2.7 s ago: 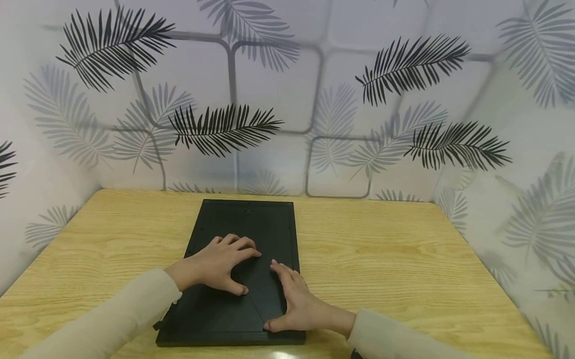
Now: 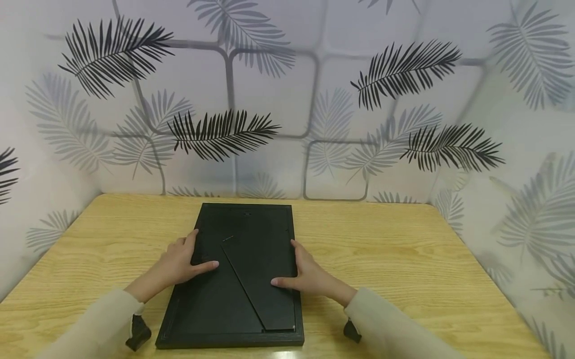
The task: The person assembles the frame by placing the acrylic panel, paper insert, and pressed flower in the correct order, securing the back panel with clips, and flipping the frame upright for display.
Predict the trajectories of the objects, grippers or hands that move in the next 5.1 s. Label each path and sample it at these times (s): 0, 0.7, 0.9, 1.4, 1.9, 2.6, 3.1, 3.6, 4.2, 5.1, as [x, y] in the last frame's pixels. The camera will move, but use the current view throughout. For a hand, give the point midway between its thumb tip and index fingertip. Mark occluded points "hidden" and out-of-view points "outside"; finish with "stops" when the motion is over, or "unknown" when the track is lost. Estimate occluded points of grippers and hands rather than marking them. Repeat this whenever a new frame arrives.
black picture frame: [239, 265] [239, 265] [240, 266] [240, 256] [244, 235] [253, 216] [259, 206] [260, 203] [265, 201] [268, 198]
left hand: [215, 241] [217, 244] [218, 244] [219, 235] [218, 217] [217, 202] [220, 194] [219, 192] [224, 190] [224, 186]

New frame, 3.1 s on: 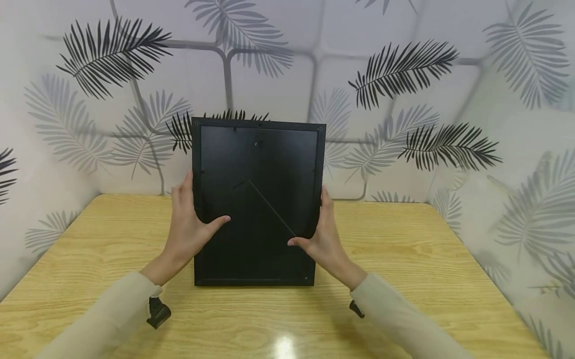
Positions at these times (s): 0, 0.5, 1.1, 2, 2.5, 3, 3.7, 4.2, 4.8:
black picture frame: [257, 205] [258, 203] [263, 201] stops
right hand: [305, 211] [308, 209] [314, 206] [317, 203] [319, 202] [290, 217] [288, 215] [284, 223] [281, 232]

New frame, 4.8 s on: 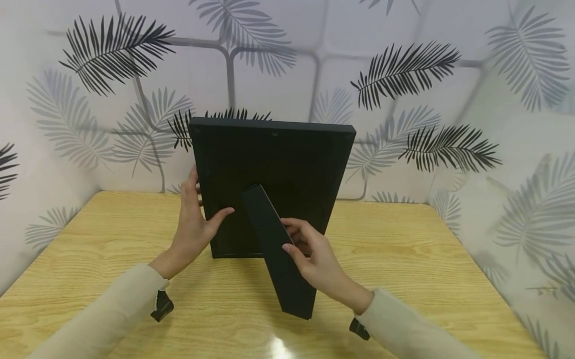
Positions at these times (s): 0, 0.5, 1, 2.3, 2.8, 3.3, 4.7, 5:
black picture frame: [269, 198] [271, 201] [272, 205] [273, 211] [273, 211] [273, 211] [286, 205] [286, 203]
left hand: [223, 188] [224, 190] [228, 194] [228, 204] [225, 205] [220, 210] [230, 226] [234, 229]
right hand: [283, 230] [282, 238] [283, 249] [283, 258] [304, 245] [336, 225] [334, 195] [332, 192]

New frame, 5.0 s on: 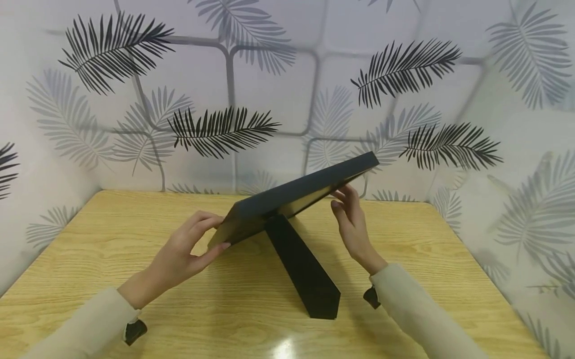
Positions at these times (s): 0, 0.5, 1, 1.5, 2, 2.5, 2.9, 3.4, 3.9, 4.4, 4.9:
black picture frame: [286, 201] [286, 201] [286, 201] [286, 203] [289, 208] [290, 211] [291, 216] stops
left hand: [233, 228] [233, 231] [231, 237] [237, 241] [256, 251] [274, 265] [286, 273] [276, 240] [262, 199] stops
right hand: [332, 190] [356, 177] [352, 173] [350, 165] [345, 150] [334, 144] [328, 143] [333, 146] [343, 166] [345, 181] [343, 183]

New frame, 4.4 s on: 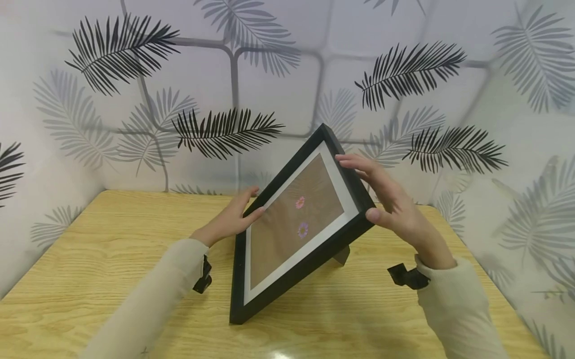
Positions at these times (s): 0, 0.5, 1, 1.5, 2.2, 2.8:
left hand: [265, 197] [266, 200] [254, 206] [243, 215] [232, 232] unknown
right hand: [350, 183] [348, 185] [359, 183] [368, 179] [369, 161] unknown

